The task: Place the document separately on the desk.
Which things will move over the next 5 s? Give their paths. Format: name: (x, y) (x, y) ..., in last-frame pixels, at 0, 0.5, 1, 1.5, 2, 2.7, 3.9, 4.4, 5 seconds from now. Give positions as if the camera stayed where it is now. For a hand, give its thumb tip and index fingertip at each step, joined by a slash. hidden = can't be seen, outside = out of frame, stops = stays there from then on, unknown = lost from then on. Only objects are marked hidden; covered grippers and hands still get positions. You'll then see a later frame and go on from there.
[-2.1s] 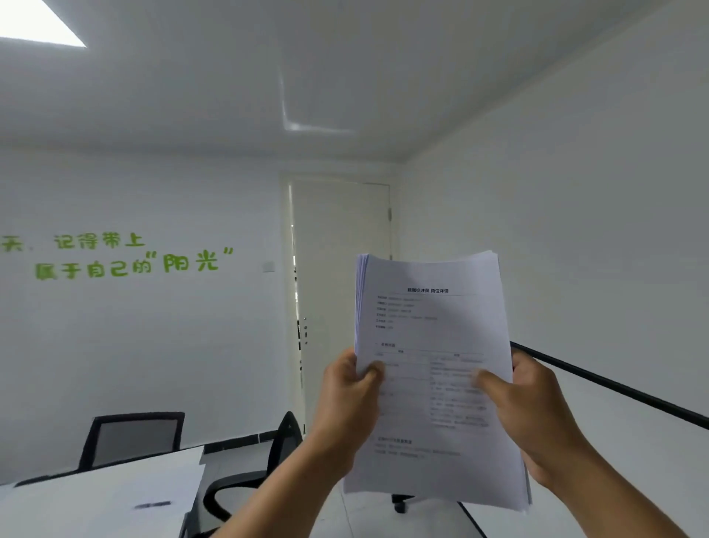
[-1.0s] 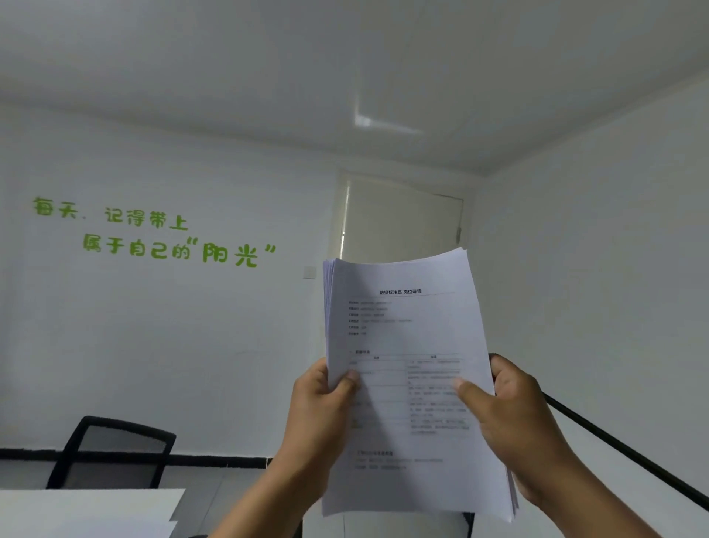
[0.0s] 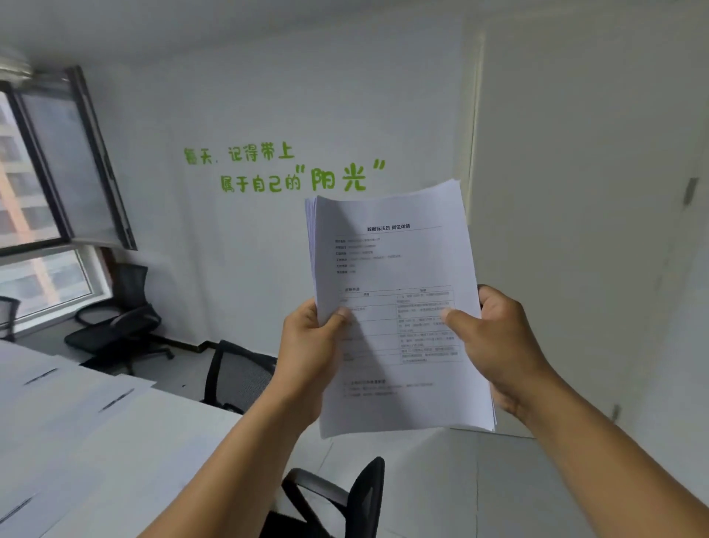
stack of printed documents: (397, 313) (297, 337) (241, 368) (216, 409) (219, 431) (220, 481) (204, 527) (207, 507) (198, 478)
stapled printed document: hidden hidden hidden hidden hidden (242, 481) (238, 465) (240, 462) (232, 453)
left hand: (343, 311)/(356, 306) (249, 339)/(259, 335) (198, 384)/(203, 379) (179, 431)/(181, 427) (175, 456)/(181, 447) (182, 503)/(185, 497) outside (164, 537)/(166, 531) (152, 515)/(153, 507)
right hand: (450, 312)/(441, 300) (333, 326)/(327, 322) (274, 350)/(263, 350) (246, 383)/(233, 385) (242, 406)/(241, 401) (250, 431)/(246, 432) (248, 428)/(244, 431) (247, 425)/(245, 416) (205, 440)/(216, 443)

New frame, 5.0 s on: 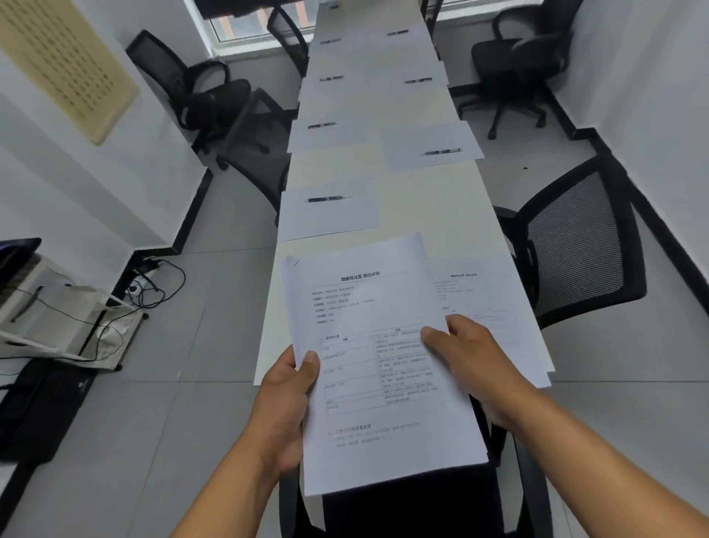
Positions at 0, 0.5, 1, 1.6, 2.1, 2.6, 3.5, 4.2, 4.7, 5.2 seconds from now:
stack of printed documents: (379, 364) (300, 383) outside outside outside (23, 118) (175, 84) (273, 108) (298, 143) (302, 167)
left hand: (315, 354)/(329, 340) (224, 373)/(247, 356) outside outside outside outside/(7, 102) (159, 61)/(172, 62) (273, 92)/(281, 96) (306, 126)/(312, 130) (313, 144)/(318, 151)
right hand: (423, 327)/(432, 345) (354, 352)/(343, 341) (18, 419)/(7, 414) outside outside (43, 102)/(36, 94) (194, 81)/(194, 78) (285, 109)/(284, 103) (302, 153)/(304, 153) (308, 186)/(300, 189)

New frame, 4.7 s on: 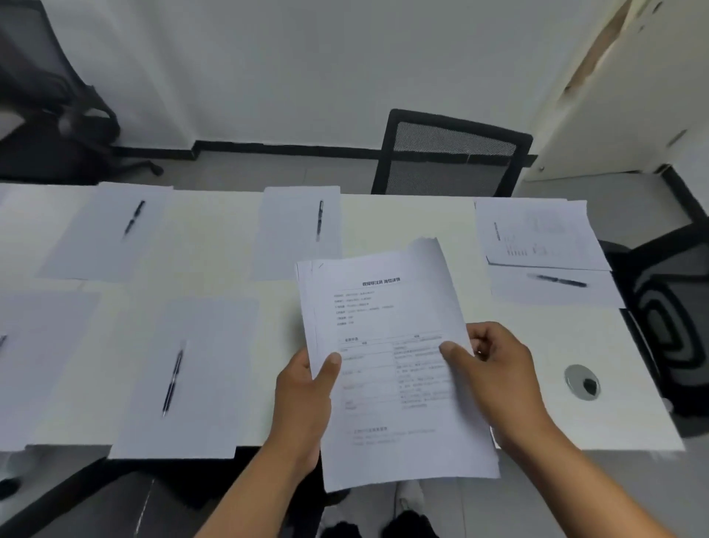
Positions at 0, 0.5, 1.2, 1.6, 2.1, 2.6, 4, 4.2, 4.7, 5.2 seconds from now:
stack of printed documents: (393, 364) (387, 381) (366, 396) (365, 398) (348, 406) (336, 418) (374, 385) (371, 386) (331, 408) outside
stapled printed document: hidden hidden (400, 388) (400, 390) (455, 387) (449, 379) (455, 369) stops
left hand: (335, 353)/(343, 343) (325, 363)/(340, 356) (314, 373)/(329, 369) (315, 375)/(330, 370) (295, 389)/(310, 383) (282, 402)/(296, 396) (309, 377)/(326, 367) (302, 384)/(319, 373) (249, 412)/(272, 395) outside/(62, 513)
right hand: (449, 344)/(454, 338) (449, 362)/(449, 378) (443, 368)/(450, 389) (444, 371)/(449, 390) (491, 376)/(501, 397) (490, 368)/(495, 384) (423, 354)/(433, 370) (417, 354)/(430, 365) (383, 370)/(408, 380) (229, 489)/(241, 500)

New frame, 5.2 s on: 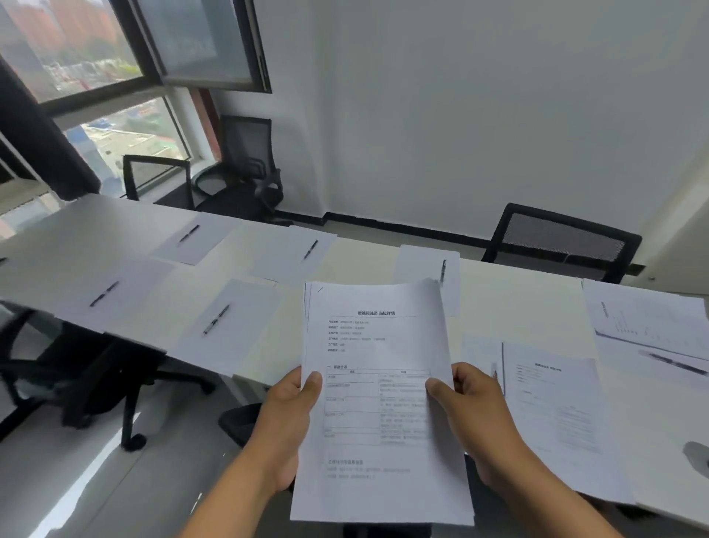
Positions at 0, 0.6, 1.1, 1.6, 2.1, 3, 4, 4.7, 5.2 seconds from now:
stack of printed documents: (379, 399) (300, 382) (308, 354) (321, 351) (321, 358) (320, 347) (305, 356) stops
left hand: (318, 376)/(336, 370) (240, 367)/(261, 359) (263, 338)/(278, 336) (281, 334)/(293, 335) (288, 340)/(299, 340) (285, 328)/(299, 330) (275, 334)/(287, 337) (270, 335)/(282, 339) (276, 335)/(288, 339)
right hand: (432, 381)/(434, 394) (348, 362)/(353, 377) (348, 337)/(347, 343) (356, 342)/(355, 347) (358, 357)/(355, 359) (357, 345)/(353, 353) (422, 366)/(420, 372) (415, 368)/(416, 369) (414, 369)/(419, 369)

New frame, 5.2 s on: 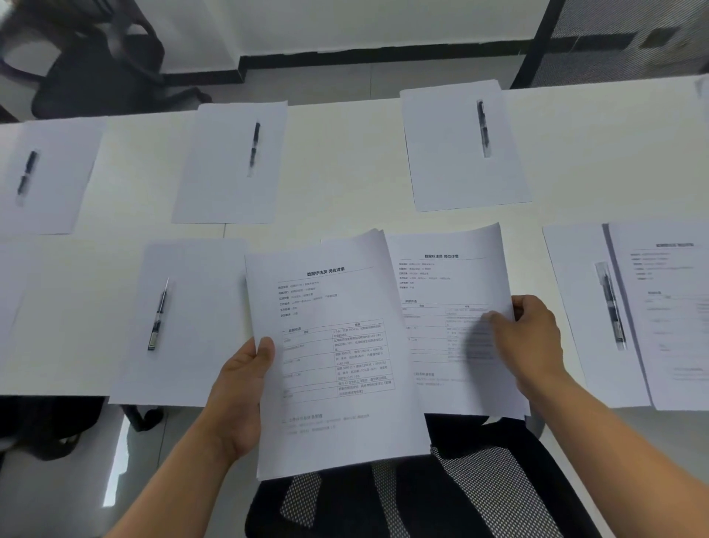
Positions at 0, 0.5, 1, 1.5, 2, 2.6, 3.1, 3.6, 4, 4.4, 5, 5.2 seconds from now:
stack of printed documents: (336, 353) (351, 354) (365, 355) (309, 419) outside outside outside outside outside outside (37, 328) (51, 332)
stapled printed document: (456, 322) (397, 318) stops
left hand: (269, 341)/(291, 334) (282, 342)/(303, 331) (270, 344)/(296, 325) (171, 424)/(216, 390) outside outside outside outside outside outside outside/(13, 309) outside/(28, 312)
right hand: (495, 313)/(500, 309) (482, 304)/(479, 301) (435, 345)/(427, 341) (388, 393)/(380, 390) outside outside outside outside outside outside/(14, 282) (81, 309)/(69, 311) (96, 316)/(76, 320)

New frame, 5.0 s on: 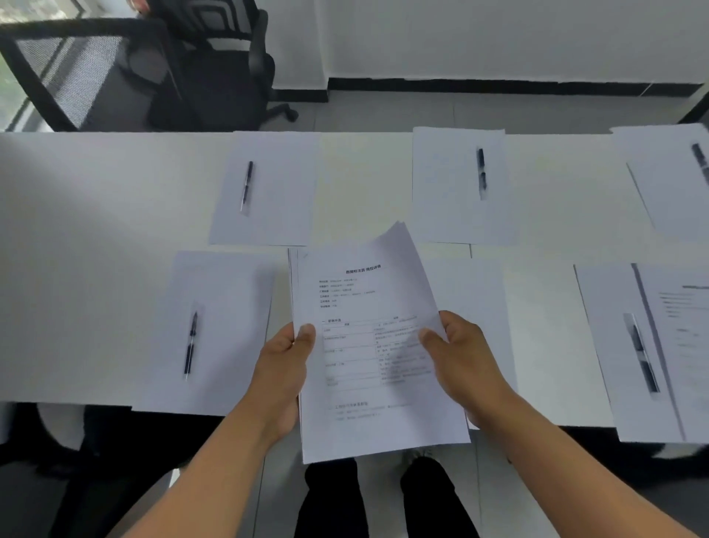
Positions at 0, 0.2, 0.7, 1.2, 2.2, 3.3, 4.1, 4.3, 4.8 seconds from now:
stack of printed documents: (373, 346) (386, 351) (400, 359) (399, 362) (402, 372) (439, 374) (463, 376) (462, 373) (373, 390)
stapled printed document: hidden hidden (414, 349) (435, 352) (497, 342) (506, 341) stops
left hand: (310, 329)/(329, 324) (321, 334)/(340, 328) (334, 335)/(352, 330) (342, 335)/(358, 330) (345, 355)/(360, 346) (380, 353)/(397, 344) (399, 352)/(414, 341) (390, 352)/(407, 339) (274, 386)/(296, 361)
right hand: (425, 328)/(411, 330) (441, 336)/(423, 339) (470, 339)/(474, 345) (492, 339)/(495, 343) (552, 338)/(555, 339) (556, 346)/(560, 343) (574, 341)/(574, 334) (565, 316)/(563, 348) (439, 335)/(462, 357)

